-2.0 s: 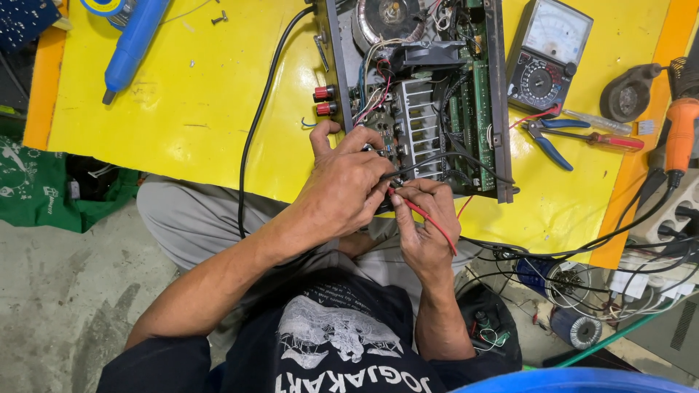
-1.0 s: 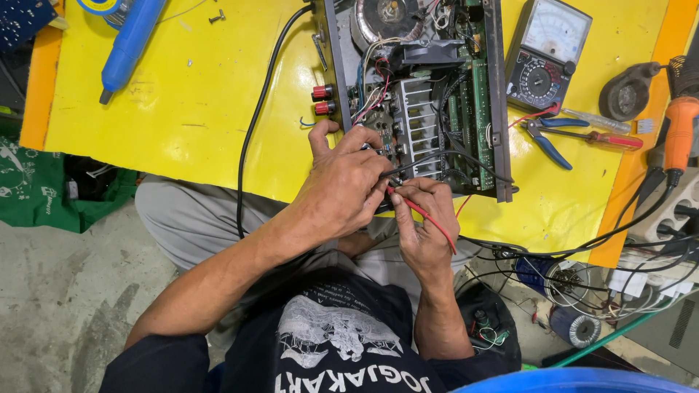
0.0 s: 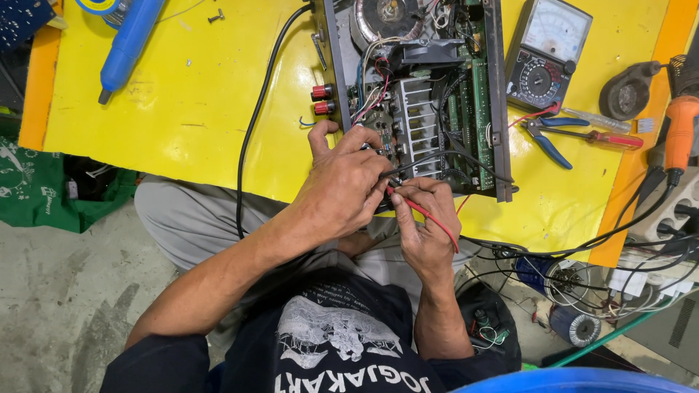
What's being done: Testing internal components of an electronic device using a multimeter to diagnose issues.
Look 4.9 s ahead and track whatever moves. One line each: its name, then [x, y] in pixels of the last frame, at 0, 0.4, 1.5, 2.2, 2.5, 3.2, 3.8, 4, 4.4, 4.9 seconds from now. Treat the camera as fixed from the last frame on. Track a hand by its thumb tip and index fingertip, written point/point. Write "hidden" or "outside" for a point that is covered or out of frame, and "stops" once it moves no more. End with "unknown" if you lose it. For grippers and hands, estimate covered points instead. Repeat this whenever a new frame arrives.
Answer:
red multimeter probe: [407, 201] [408, 202] [419, 209] stops
black multimeter probe: [386, 174] [386, 173] [386, 174] [390, 181] [390, 181] [390, 180] [389, 180] [388, 179] [387, 179] [387, 128]
left hand: [386, 181]/[389, 176] [385, 183]/[389, 176] [388, 181]/[390, 175] [390, 185]/[396, 179] [389, 186]/[396, 180] [389, 185]/[396, 179] [388, 186]/[394, 180] [387, 187]/[396, 180] [391, 184]/[394, 178] [386, 136]/[389, 131]
right hand: [397, 194]/[399, 191] [397, 195]/[399, 192] [409, 201]/[412, 195] [405, 198]/[409, 194] stops

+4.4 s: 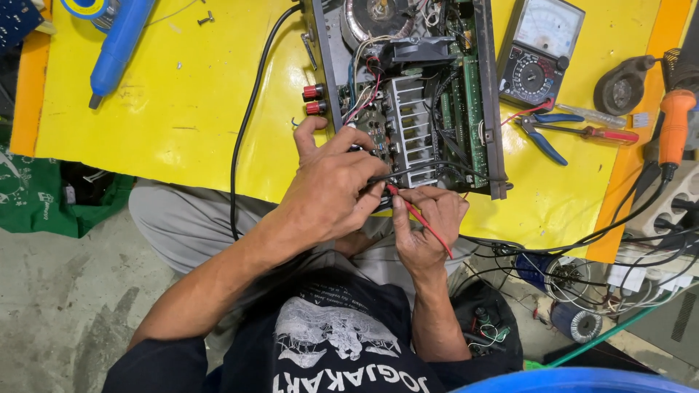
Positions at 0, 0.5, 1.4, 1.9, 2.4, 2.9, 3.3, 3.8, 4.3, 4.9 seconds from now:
red multimeter probe: [408, 206] [409, 207] [408, 206] [408, 205] [409, 205] [391, 180] [390, 171] stops
black multimeter probe: [378, 179] [378, 128] [375, 126] stops
left hand: [382, 184]/[386, 178] [377, 136]/[379, 131] [374, 135]/[378, 132] [374, 135]/[378, 132] [372, 129]/[377, 128] [363, 133]/[369, 124] [372, 132]/[375, 128] stops
right hand: [396, 197]/[402, 195] [397, 197]/[401, 194] [396, 196]/[401, 193] [396, 196]/[400, 194] [399, 198]/[403, 192] [378, 168]/[385, 160] [377, 157]/[381, 160] stops

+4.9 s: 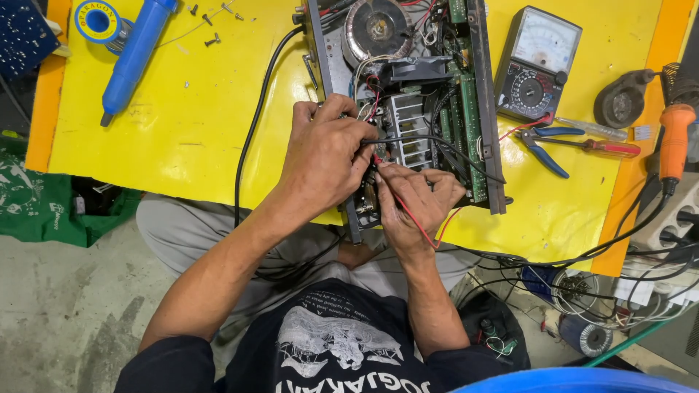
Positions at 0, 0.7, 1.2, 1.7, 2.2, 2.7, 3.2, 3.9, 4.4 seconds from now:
red multimeter probe: [388, 184] [388, 185] [397, 182] [401, 158] [402, 194] [399, 191] [399, 191] [401, 187] [403, 181]
black multimeter probe: [370, 142] [371, 143] [371, 140] [369, 131] [380, 158] stops
left hand: [370, 145]/[376, 141] [369, 147]/[377, 142] [368, 145]/[375, 137] [371, 125]/[380, 120] [380, 159]/[384, 156] stops
right hand: [378, 171]/[381, 172] [378, 173]/[380, 174] [388, 176]/[388, 172] [392, 154]/[398, 151] [394, 191]/[399, 191] [391, 185]/[396, 182] [392, 183]/[395, 181] [395, 181]/[398, 180] [393, 174]/[397, 177]

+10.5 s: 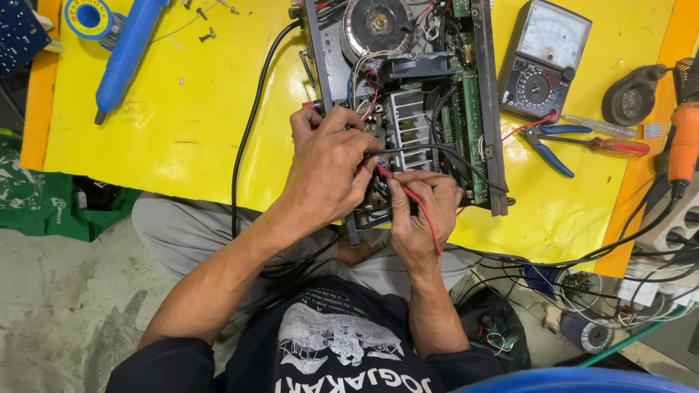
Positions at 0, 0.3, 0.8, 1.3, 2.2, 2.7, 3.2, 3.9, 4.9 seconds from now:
right hand: [390, 179]/[396, 180] [391, 178]/[396, 181] [392, 178]/[396, 180] [391, 178]/[396, 179] [386, 174]/[393, 167] stops

